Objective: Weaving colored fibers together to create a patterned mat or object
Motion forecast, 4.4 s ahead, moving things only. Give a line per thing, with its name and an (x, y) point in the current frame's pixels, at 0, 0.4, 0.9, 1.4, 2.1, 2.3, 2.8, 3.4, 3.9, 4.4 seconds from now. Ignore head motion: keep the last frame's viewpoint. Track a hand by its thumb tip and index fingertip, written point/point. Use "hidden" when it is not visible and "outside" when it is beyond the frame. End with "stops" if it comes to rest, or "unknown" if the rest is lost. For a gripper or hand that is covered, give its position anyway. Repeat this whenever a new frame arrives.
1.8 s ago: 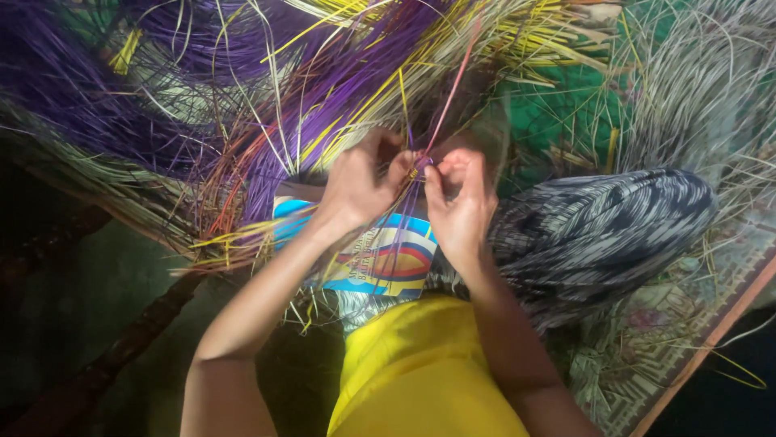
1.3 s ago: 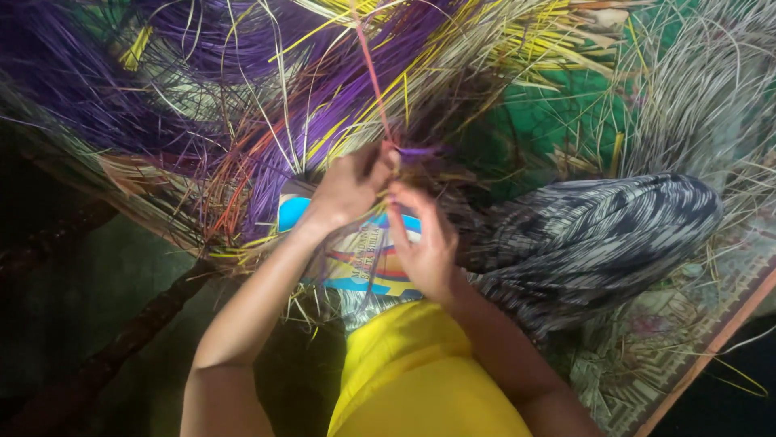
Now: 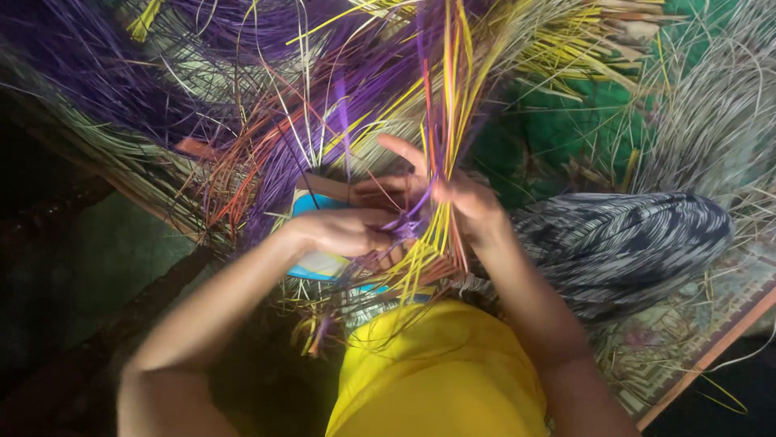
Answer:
woven piece of purple, yellow and orange fibers: (427, 233) (426, 221) (419, 227) (421, 220) (415, 213) (416, 214) (416, 211) (419, 205) (421, 204) (425, 208)
left hand: (388, 234)/(396, 246) (380, 225)/(404, 216) (391, 221)/(387, 227) (400, 230)/(406, 187) (381, 203)/(391, 170) (375, 214)/(377, 178) (386, 191)/(388, 176) (390, 180)/(394, 174) (357, 257)/(354, 224) (390, 228)/(409, 169)
right hand: (436, 199)/(376, 141) (419, 181)/(417, 95) (408, 173)/(415, 112) (452, 126)/(435, 111) (501, 115)/(479, 118) (505, 115)/(484, 118) (430, 180)/(417, 154) (468, 144)/(445, 153) (504, 128)/(467, 140) (476, 137)/(456, 132)

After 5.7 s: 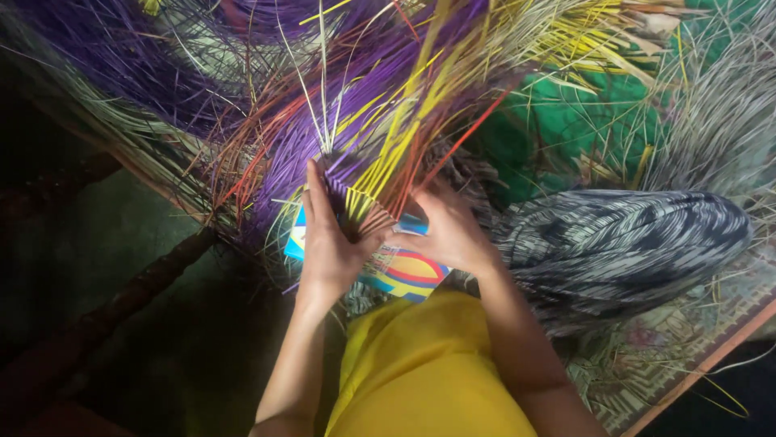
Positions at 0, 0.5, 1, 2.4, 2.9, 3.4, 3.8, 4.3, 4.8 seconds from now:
woven piece of purple, yellow and orange fibers: (361, 200) (371, 197) (373, 185) (353, 190) (355, 188) (352, 185) (355, 185) (355, 186) (358, 199)
left hand: (391, 233)/(305, 152) (328, 192)/(332, 179) (332, 164)/(345, 147) (314, 180)/(310, 166) (316, 179)/(312, 167) (311, 174)/(310, 158) (308, 171)/(307, 151) (327, 173)/(320, 168) (329, 189)/(320, 184)
right hand: (382, 245)/(394, 184) (395, 208)/(397, 193) (392, 185)/(399, 151) (392, 186)/(416, 147) (397, 183)/(419, 147) (394, 182)/(419, 146) (394, 181)/(422, 142) (393, 186)/(420, 148) (424, 204)/(445, 188)

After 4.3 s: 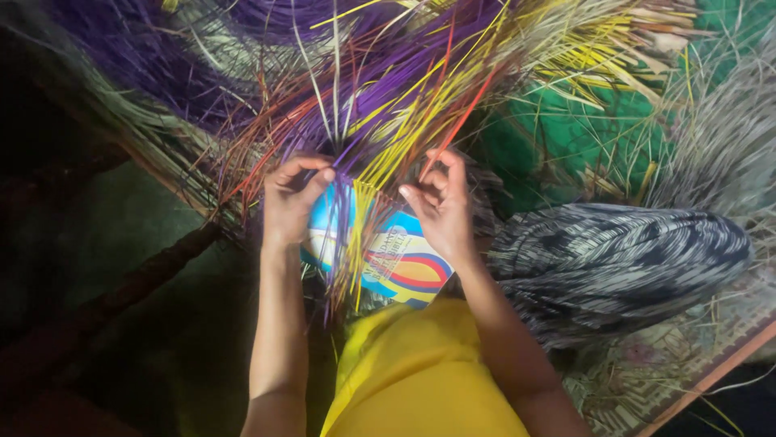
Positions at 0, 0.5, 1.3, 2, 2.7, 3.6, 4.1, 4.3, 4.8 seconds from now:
woven piece of purple, yellow and orange fibers: (364, 187) (366, 199) (353, 181) (349, 173) (348, 168) (349, 171) (356, 176) (358, 176) (364, 165)
blue book with colorful cover: (381, 246) (388, 254) (383, 230) (391, 231) stops
left hand: (336, 172)/(330, 167) (338, 189)/(329, 183) (322, 167)/(315, 164) (316, 168)/(308, 160) (307, 164)/(306, 151) (322, 160)/(306, 158) (330, 166)/(356, 174) (328, 165)/(355, 177) (398, 192)/(402, 183)
right hand: (402, 188)/(430, 152) (432, 208)/(453, 192) (379, 209)/(389, 191) (388, 175)/(386, 174) (396, 173)/(390, 171) (388, 174)/(383, 171) (390, 174)/(388, 163) (390, 176)/(394, 171) (403, 177)/(395, 170)

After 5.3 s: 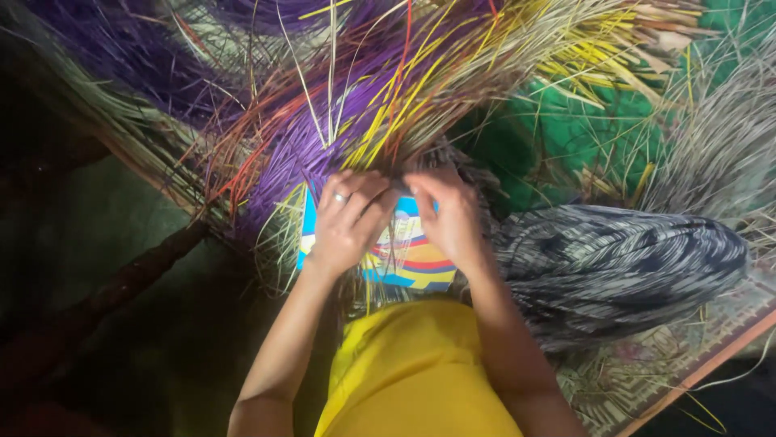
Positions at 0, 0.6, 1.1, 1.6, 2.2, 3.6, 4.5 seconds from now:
woven piece of purple, yellow and orange fibers: (361, 172) (356, 171) (358, 171) (359, 172) (354, 188) (354, 188) (355, 164)
single white fiber strand: hidden hidden hidden hidden hidden (447, 197) (594, 120)
left hand: (391, 199)/(396, 195) (401, 201)/(391, 183) (400, 198)/(385, 181) (407, 203)/(404, 192) (435, 239)/(433, 248) (394, 209)/(401, 212) (390, 202)/(385, 183)
right hand: (415, 187)/(404, 181) (421, 156)/(418, 146) (418, 154)/(417, 151) (425, 211)/(423, 212) (454, 208)/(448, 210) (494, 170)/(495, 149) (496, 183)/(494, 166)

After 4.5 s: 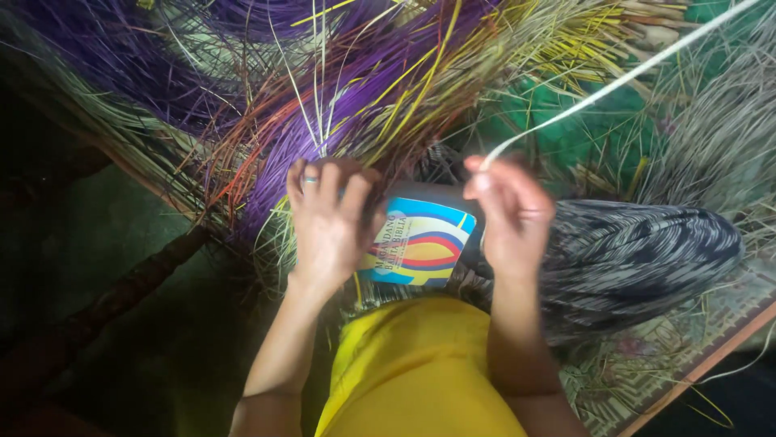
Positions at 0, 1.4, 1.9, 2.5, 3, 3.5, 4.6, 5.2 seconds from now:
woven piece of purple, yellow and orange fibers: (346, 164) (369, 158) (363, 132) (401, 189) (406, 162) (401, 159) (397, 148) (397, 156)
single white fiber strand: (570, 112) (387, 78) (329, 47) (341, 98) (328, 95) (328, 86) (334, 65) (324, 78)
left hand: (380, 199)/(374, 180) (338, 162)/(340, 157) (379, 104)/(383, 102) (415, 186)/(416, 174) (408, 147)/(413, 126) (405, 142)/(411, 129) (406, 131)/(409, 122) (387, 152)/(391, 143)
right hand: (480, 176)/(478, 160) (415, 147)/(414, 137) (402, 120)/(402, 108) (421, 159)/(414, 157) (433, 142)/(423, 139) (432, 139)/(416, 135) (430, 134)/(416, 125) (432, 139)/(418, 128)

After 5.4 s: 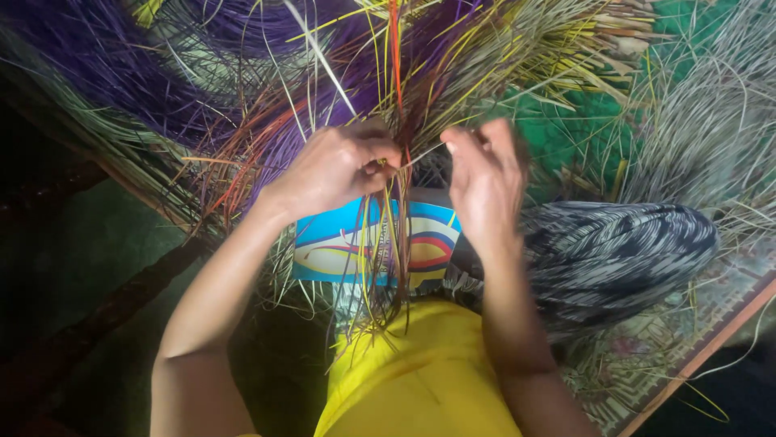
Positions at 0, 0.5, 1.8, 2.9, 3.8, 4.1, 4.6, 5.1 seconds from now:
woven piece of purple, yellow and orange fibers: (393, 176) (395, 183) (396, 168) (396, 162) (397, 165) (395, 162) (392, 155) (379, 161)
single white fiber strand: (339, 90) (446, 164) (362, 77) (370, 70) (343, 77) (341, 75) (316, 72) (287, 69)
left hand: (386, 174)/(392, 173) (391, 181)/(397, 180) (394, 161)/(391, 154) (394, 154)/(397, 150) (385, 153)/(380, 161) (388, 156)/(382, 162) (389, 150)/(388, 152) (377, 147)/(382, 143)
right hand: (457, 145)/(446, 143) (505, 150)/(509, 147) (411, 161)/(404, 153) (412, 145)/(398, 150) (412, 152)/(406, 148) (401, 146)/(402, 133) (407, 139)/(410, 131) (383, 186)/(381, 193)

